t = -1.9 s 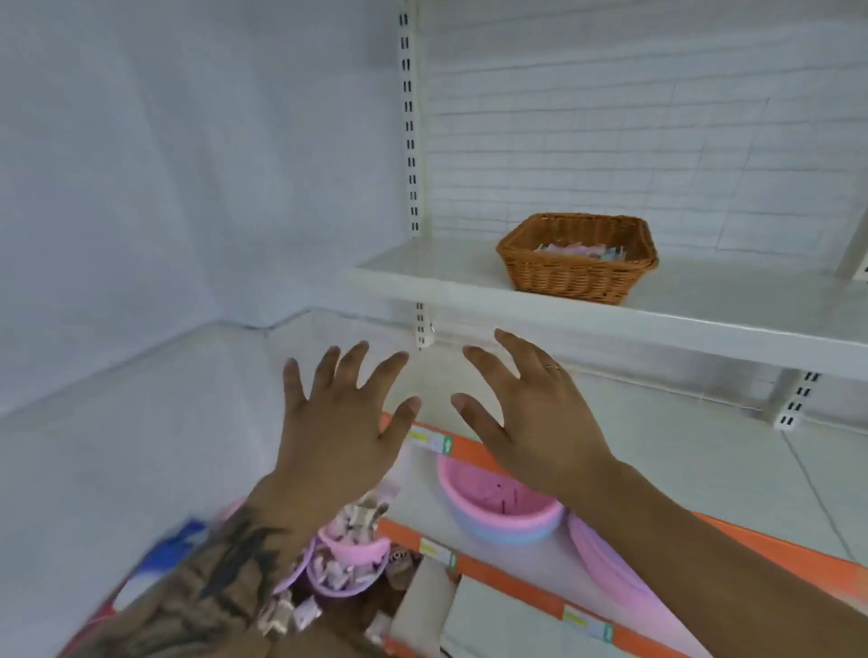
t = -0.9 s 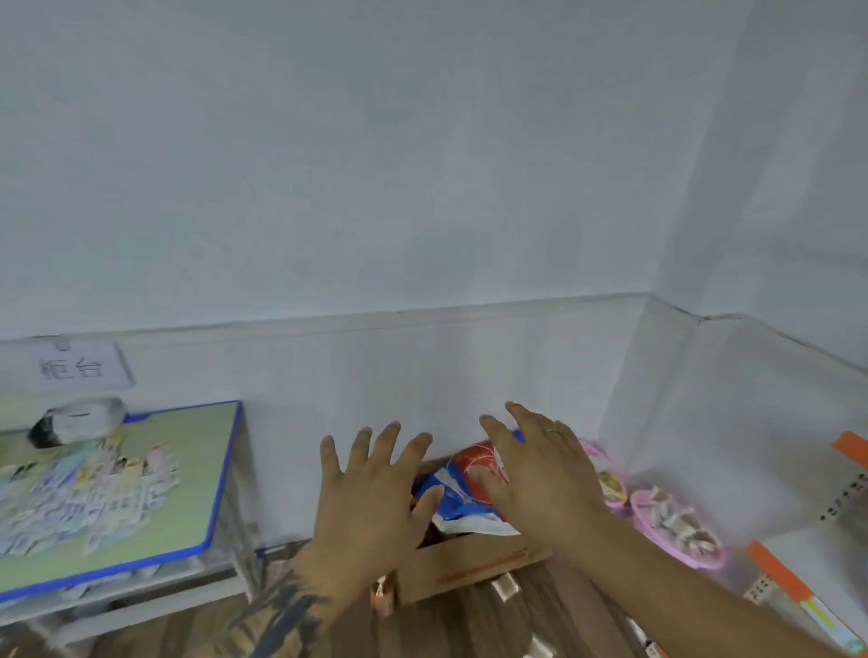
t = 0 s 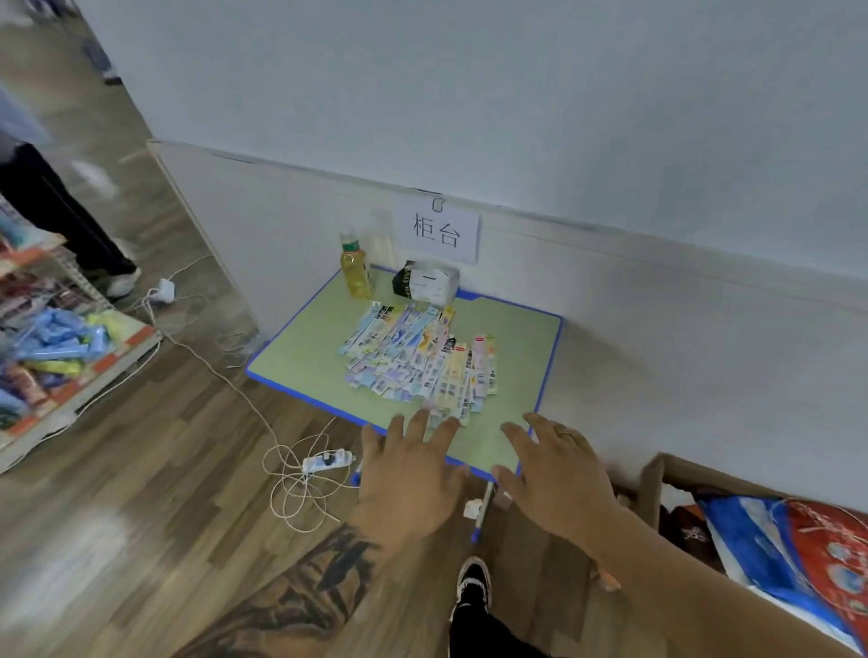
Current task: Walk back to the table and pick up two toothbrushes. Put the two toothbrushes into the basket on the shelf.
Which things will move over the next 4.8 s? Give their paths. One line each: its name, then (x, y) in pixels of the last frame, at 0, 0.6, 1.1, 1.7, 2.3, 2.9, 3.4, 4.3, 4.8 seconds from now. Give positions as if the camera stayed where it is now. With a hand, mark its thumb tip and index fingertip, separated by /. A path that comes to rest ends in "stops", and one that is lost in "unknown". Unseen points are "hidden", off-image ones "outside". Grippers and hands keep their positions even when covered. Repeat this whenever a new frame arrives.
green toothbrush pack with footprint: (491, 365) (491, 365) (495, 375) (447, 345) (417, 359) (433, 380) (637, 513) hidden hidden
pink toothbrush pack: (479, 365) (479, 365) (479, 365) (479, 365) (479, 367) (504, 383) (704, 545) hidden hidden
left hand: (468, 460)/(456, 411) (459, 365)/(452, 338) (450, 359)/(453, 340) (447, 321)/(443, 329) (418, 335)/(414, 337) (434, 357)/(429, 366) (649, 514)/(662, 521) unknown
right hand: (493, 462)/(504, 420) (478, 379)/(486, 380) (500, 381)/(498, 383) (442, 343)/(448, 346) (478, 373)/(481, 374) (499, 379)/(502, 387) (700, 551)/(702, 554) unknown

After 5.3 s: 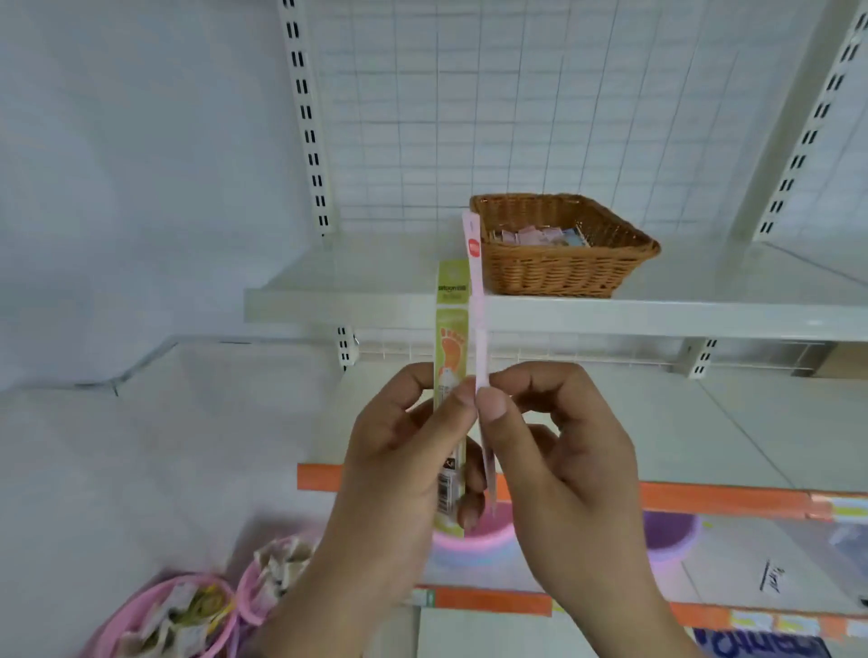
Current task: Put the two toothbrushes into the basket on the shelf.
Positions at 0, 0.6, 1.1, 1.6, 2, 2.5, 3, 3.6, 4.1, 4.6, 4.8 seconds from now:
green toothbrush pack with footprint: (452, 393) (507, 215) (448, 200) (432, 199) (439, 158) (532, 167) (537, 236) (552, 227) hidden hidden hidden
pink toothbrush pack: (481, 364) (546, 212) (522, 216) (518, 240) (517, 238) (517, 238) (517, 238) (517, 238) hidden hidden hidden
left hand: (475, 391)/(482, 391) (539, 228)/(530, 237) (464, 202)/(473, 228) (438, 192)/(462, 223) (445, 173)/(471, 192) (471, 261)/(461, 250) (456, 300)/(441, 300) (433, 374)/(417, 322) outside unknown
right hand: (484, 405)/(495, 402) (554, 238)/(562, 184) (533, 204)/(522, 196) (510, 193)/(506, 196) (453, 222)/(464, 216) (542, 179)/(535, 172) (546, 237)/(536, 237) (510, 346)/(514, 289) outside unknown

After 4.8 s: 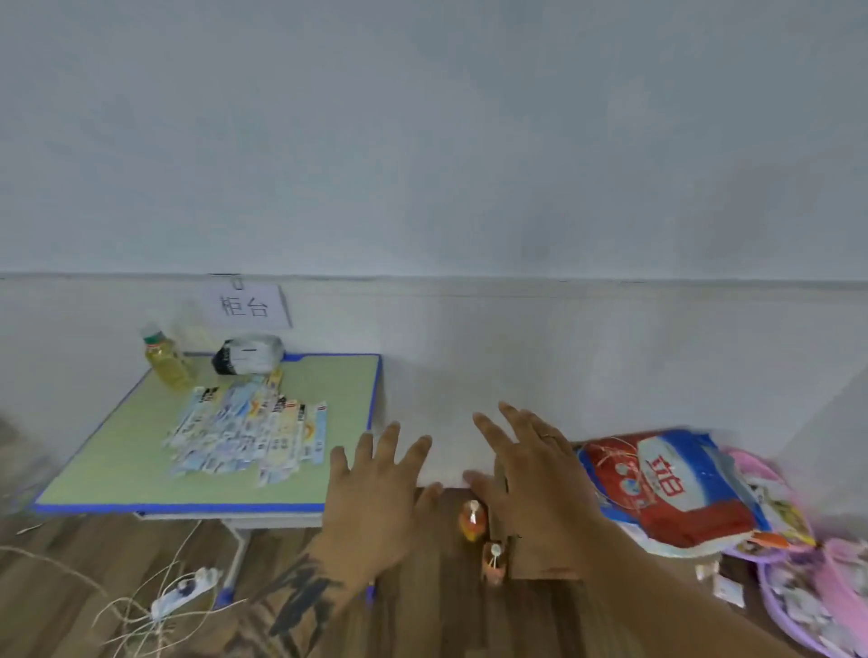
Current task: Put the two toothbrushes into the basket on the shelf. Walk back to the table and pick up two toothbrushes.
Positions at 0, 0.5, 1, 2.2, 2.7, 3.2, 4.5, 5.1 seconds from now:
light blue toothbrush pack: (319, 431) (319, 431) (319, 431) (285, 411) (238, 425) (247, 441) outside outside
orange and white cartoon toothbrush pack: (308, 430) (308, 430) (308, 430) hidden (308, 430) (313, 428) outside outside
left hand: (441, 473)/(429, 421) (259, 474)/(246, 435) (248, 427)/(247, 408) (268, 380)/(273, 387) (228, 402)/(228, 402) (235, 423)/(241, 418) outside outside
right hand: (462, 468)/(476, 406) (277, 468)/(293, 423) (279, 422)/(293, 405) (274, 393)/(275, 394) (305, 420)/(315, 427) (307, 426)/(308, 431) outside outside

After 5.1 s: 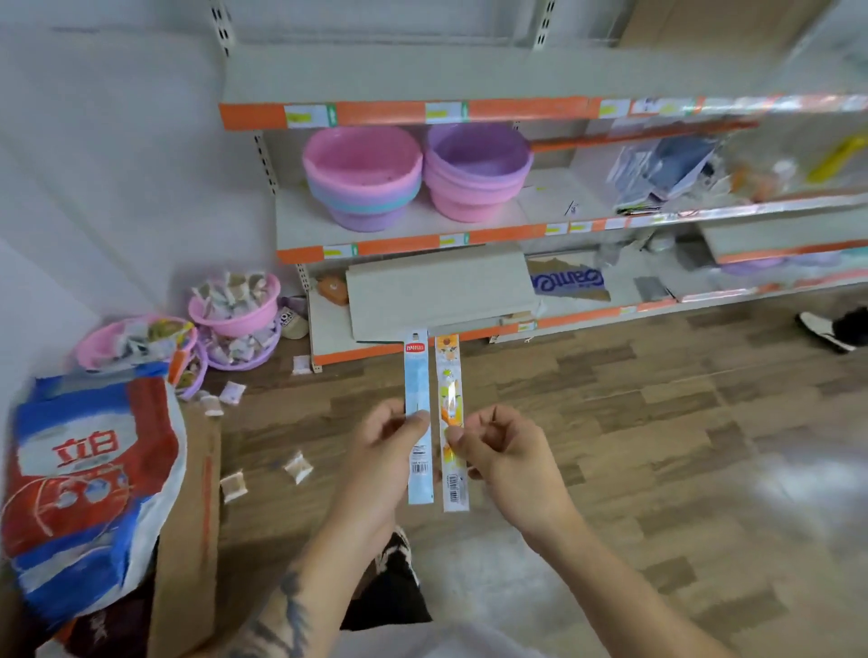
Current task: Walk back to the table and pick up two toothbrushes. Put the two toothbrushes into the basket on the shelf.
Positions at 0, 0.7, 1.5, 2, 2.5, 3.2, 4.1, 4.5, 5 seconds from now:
light blue toothbrush pack: (418, 417) (378, 155) outside outside outside outside outside outside outside
orange and white cartoon toothbrush pack: (452, 422) (425, 130) outside outside outside hidden hidden hidden hidden
left hand: (423, 416)/(431, 411) (387, 155)/(388, 157) outside outside outside outside outside outside (341, 18)/(304, 1)
right hand: (453, 430)/(464, 438) (424, 136)/(433, 146) outside outside outside outside outside outside (382, 13)/(369, 5)

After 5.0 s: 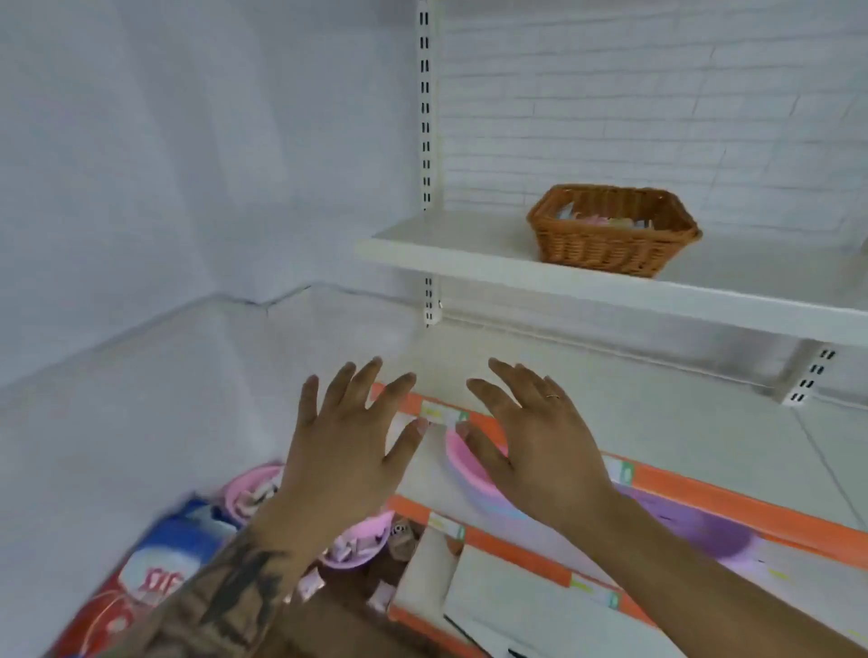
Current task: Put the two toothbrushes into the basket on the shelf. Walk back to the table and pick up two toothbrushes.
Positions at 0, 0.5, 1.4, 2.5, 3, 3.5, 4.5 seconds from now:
left hand: (416, 421)/(406, 382) outside unknown
right hand: (468, 423)/(476, 395) outside unknown

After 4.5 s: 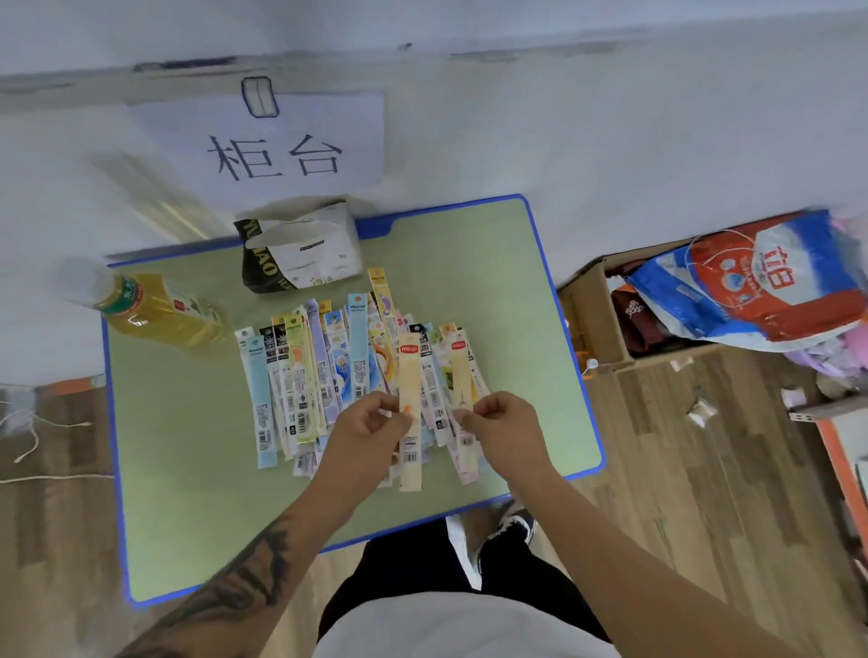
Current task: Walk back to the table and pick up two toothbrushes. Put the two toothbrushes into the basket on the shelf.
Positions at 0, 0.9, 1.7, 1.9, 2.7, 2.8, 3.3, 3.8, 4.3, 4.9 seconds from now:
yellow toothbrush pack: (410, 411) outside outside outside outside outside hidden hidden hidden hidden
yellow toothbrush pack: (464, 403) outside outside outside outside hidden hidden hidden hidden hidden
left hand: (410, 409)/(408, 413) outside outside outside outside outside unknown
right hand: (458, 411)/(475, 419) outside outside outside outside unknown

